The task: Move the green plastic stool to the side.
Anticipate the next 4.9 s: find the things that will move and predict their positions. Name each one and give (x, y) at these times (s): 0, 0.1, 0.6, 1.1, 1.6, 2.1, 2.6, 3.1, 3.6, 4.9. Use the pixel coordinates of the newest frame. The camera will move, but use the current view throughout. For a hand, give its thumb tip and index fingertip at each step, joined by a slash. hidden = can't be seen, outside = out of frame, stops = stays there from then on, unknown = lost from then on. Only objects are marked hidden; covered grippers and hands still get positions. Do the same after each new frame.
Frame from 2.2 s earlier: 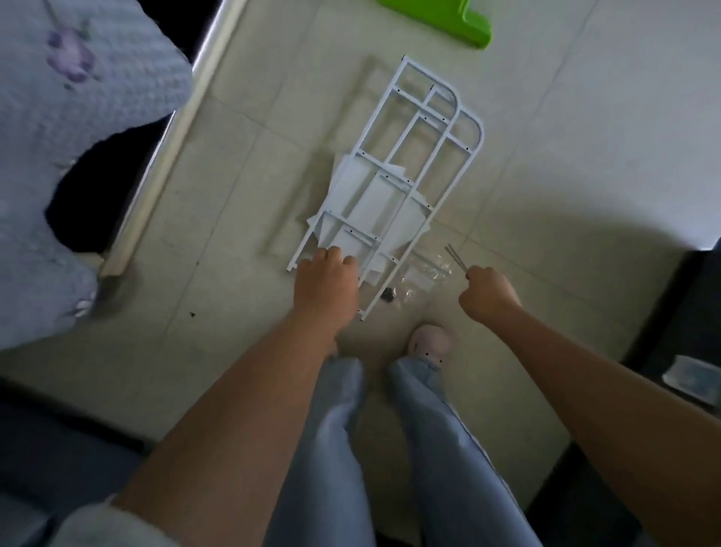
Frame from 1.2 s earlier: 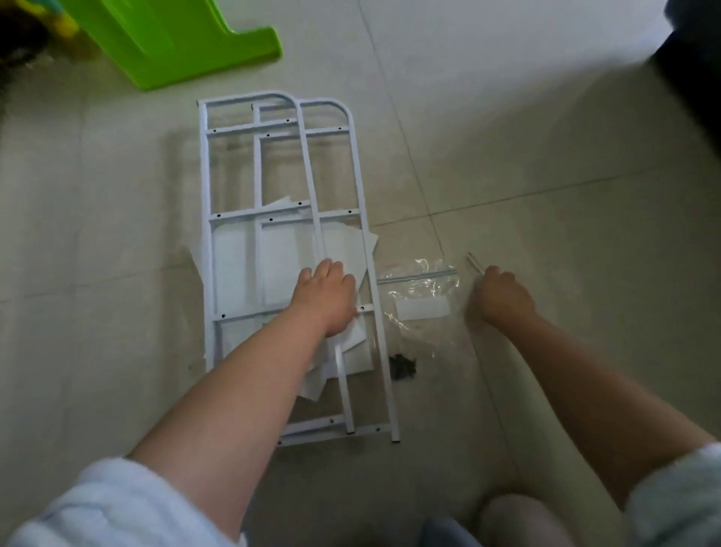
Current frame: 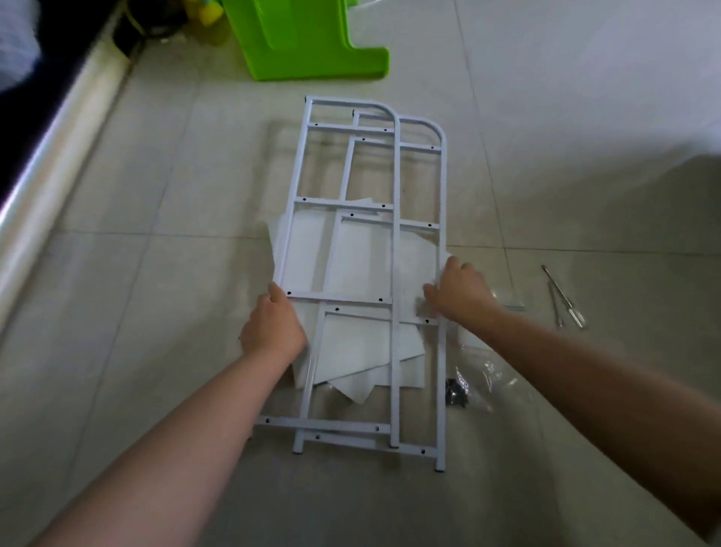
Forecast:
green plastic stool: (299, 36) (299, 36) (299, 36) (299, 36) (299, 36) (299, 36) (299, 36) (299, 36) outside (257, 13)
pair of white metal rack frames: (360, 271) (361, 274) (370, 275) (376, 260) (493, 206) (582, 168) (571, 152) stops
left hand: (291, 325)/(267, 285) (276, 330)/(265, 307) (283, 328)/(287, 293) (289, 294)/(289, 284) (424, 227)/(416, 225) (568, 197)/(544, 195) (465, 122)/(456, 115) outside outside outside
right hand: (428, 286)/(447, 266) (426, 296)/(442, 283) (415, 303)/(425, 298) (432, 275)/(442, 259) (565, 206)/(568, 202) (630, 171)/(634, 161) (561, 136)/(548, 127) outside outside (297, 28)/(290, 37)

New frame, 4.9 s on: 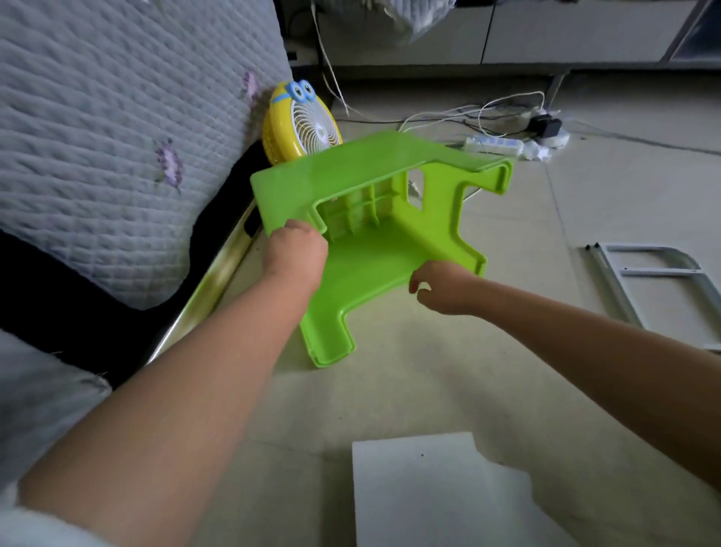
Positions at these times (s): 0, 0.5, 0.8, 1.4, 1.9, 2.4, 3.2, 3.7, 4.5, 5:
green plastic stool: (372, 231) (315, 265) (306, 291) (270, 297) stops
stack of white boards: (445, 496) (445, 496) (445, 496) (445, 496) outside outside (516, 473) (518, 481) (584, 442) (580, 441)
left hand: (293, 240)/(290, 227) (155, 312)/(165, 299) (121, 417)/(135, 400) (365, 459)/(372, 433) (406, 532)/(372, 468) outside/(394, 535) (473, 539)/(443, 465) (465, 507)/(439, 453) (563, 390)/(550, 354) outside/(565, 485)
right hand: (417, 287)/(406, 282) (390, 353)/(378, 346) (375, 413)/(362, 404) (510, 481)/(503, 470) outside outside outside/(588, 512) (640, 534)/(636, 482) (662, 387)/(655, 350) outside/(606, 507)

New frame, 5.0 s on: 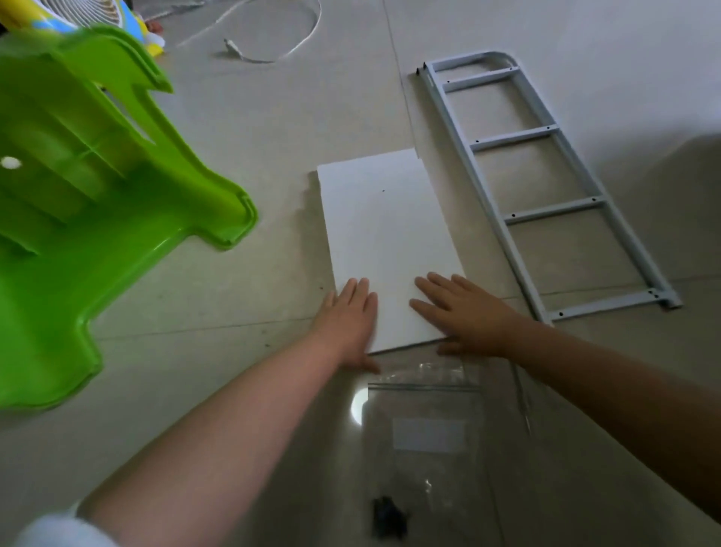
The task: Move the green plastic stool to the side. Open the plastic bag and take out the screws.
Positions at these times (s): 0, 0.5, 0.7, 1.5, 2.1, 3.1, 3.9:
stack of white boards: (389, 242) (383, 209) stops
clear zip plastic bag: (426, 449) (426, 449) (426, 449) (413, 449) (394, 446) (356, 442) (256, 328)
bunch of black screws: (389, 518) (389, 518) (389, 518) (389, 518) (392, 535) (354, 524) hidden
pair of clear-handled screwdrivers: (522, 395) (522, 395) (522, 395) (533, 380) (507, 373) hidden (233, 545)
left hand: (381, 360)/(372, 281) (356, 276)/(360, 238) (354, 271)/(356, 244) (382, 392)/(382, 378) (332, 404)/(336, 395) (259, 436)/(260, 453) (215, 351)/(219, 351)
right hand: (433, 345)/(408, 288) (421, 283)/(399, 240) (421, 279)/(399, 236) (520, 408)/(533, 389) (528, 388)/(527, 380) (358, 372)/(337, 325) (283, 274)/(290, 311)

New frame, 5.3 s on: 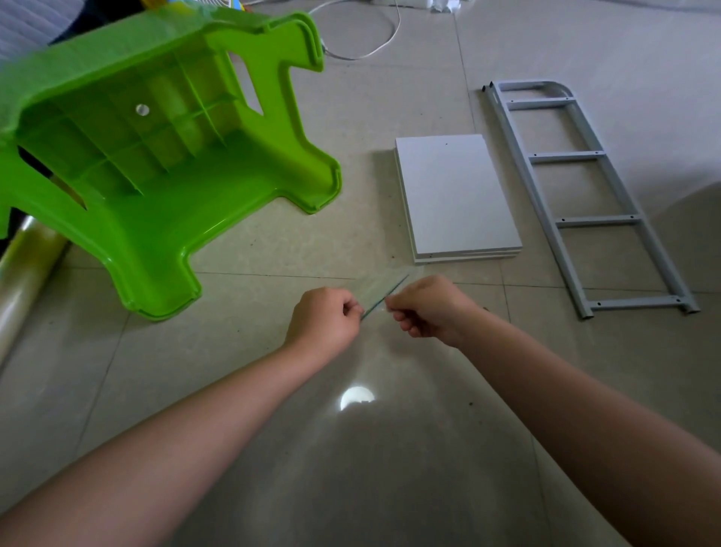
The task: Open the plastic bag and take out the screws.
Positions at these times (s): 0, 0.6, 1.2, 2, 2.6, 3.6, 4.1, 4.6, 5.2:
clear zip plastic bag: (385, 293) (382, 290) (361, 309) (359, 310) (359, 302) (377, 318) (364, 339) (375, 357) (374, 349)
bunch of black screws: hidden hidden hidden (349, 346) (351, 335) (361, 348) hidden hidden (370, 396)
left hand: (355, 299)/(353, 310) (362, 305)/(358, 313) (353, 287)/(348, 306) (348, 298)/(347, 317) (339, 272)/(341, 297) (355, 276)/(358, 295) (357, 297)/(359, 312) (368, 331)/(362, 343) (357, 311)/(354, 321)
right hand: (384, 304)/(390, 311) (376, 307)/(369, 317) (375, 306)/(373, 318) (380, 306)/(383, 317) (376, 313)/(372, 326) (385, 274)/(384, 286) (371, 320)/(389, 324) (380, 335)/(381, 342) (391, 316)/(399, 331)

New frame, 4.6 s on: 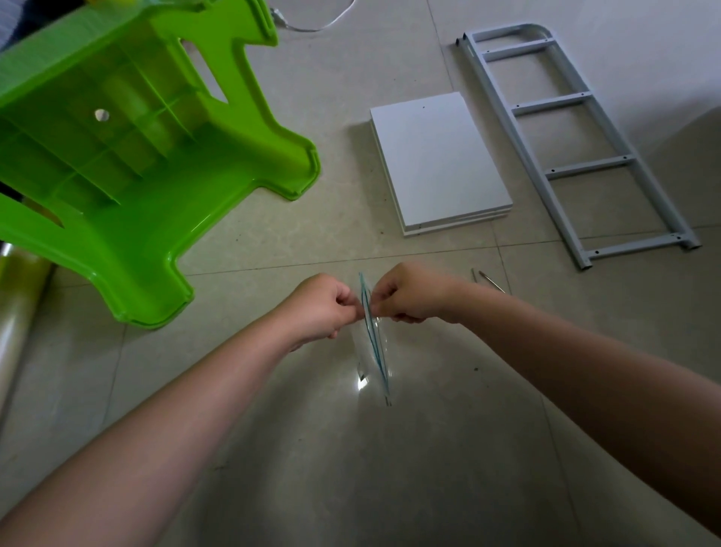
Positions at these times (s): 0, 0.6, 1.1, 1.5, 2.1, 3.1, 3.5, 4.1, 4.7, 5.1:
clear zip plastic bag: (373, 336) (371, 328) (372, 309) (384, 294) (425, 313) (434, 301) (434, 301) (448, 315) (430, 312) (428, 312)
bunch of black screws: hidden (369, 376) (357, 344) (369, 333) (411, 363) (418, 356) (418, 356) (438, 371) (442, 371) (445, 367)
pair of clear-handled screwdrivers: (488, 281) (488, 281) (488, 281) (488, 281) (488, 281) (534, 271) (550, 285) stops
left hand: (361, 311)/(356, 324) (347, 292)/(345, 303) (349, 307)/(349, 301) (339, 277)/(349, 270) (396, 269)/(414, 273) (383, 321)/(381, 304) (371, 316)/(379, 308) (399, 326)/(401, 328) (387, 342)/(394, 342) (393, 347)/(401, 350)
right hand: (373, 313)/(374, 320) (382, 293)/(391, 307) (397, 302)/(399, 314) (432, 265)/(436, 276) (469, 285)/(473, 290) (532, 289)/(534, 286) (472, 379)/(459, 369) (480, 416)/(477, 395) (458, 375)/(458, 356) (472, 367)/(462, 359)

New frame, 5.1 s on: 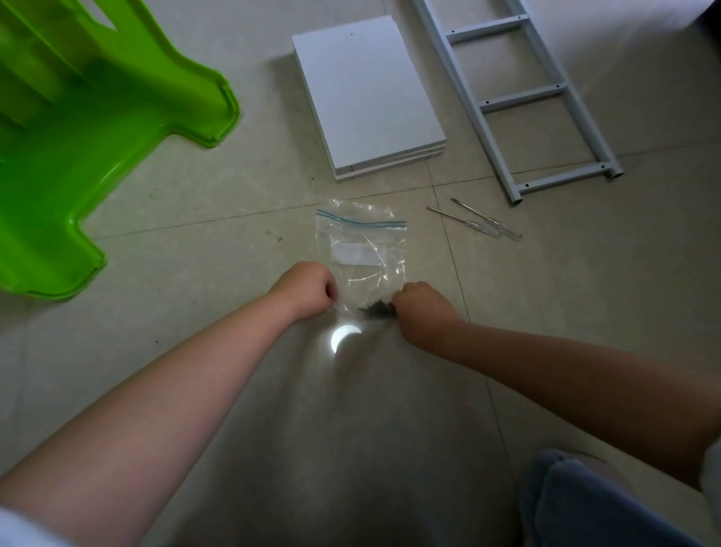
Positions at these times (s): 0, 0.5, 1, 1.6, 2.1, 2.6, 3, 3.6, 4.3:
clear zip plastic bag: (363, 257) (389, 234) (383, 234) (396, 208) (402, 184) (316, 234) (188, 326) outside hidden
bunch of black screws: (379, 309) (418, 259) (408, 243) (396, 216) (392, 212) (398, 210) stops
left hand: (324, 294)/(334, 297) (360, 252)/(366, 264) (375, 252)/(382, 255) (352, 204)/(355, 218) (347, 171)/(350, 192) (284, 259)/(282, 236) (138, 350)/(123, 351) outside outside
right hand: (404, 307)/(397, 300) (455, 234)/(443, 240) (428, 290)/(443, 283) (443, 172)/(454, 184) (453, 137)/(457, 158) (381, 286)/(378, 286) (252, 304)/(241, 292) (25, 293)/(11, 279) outside

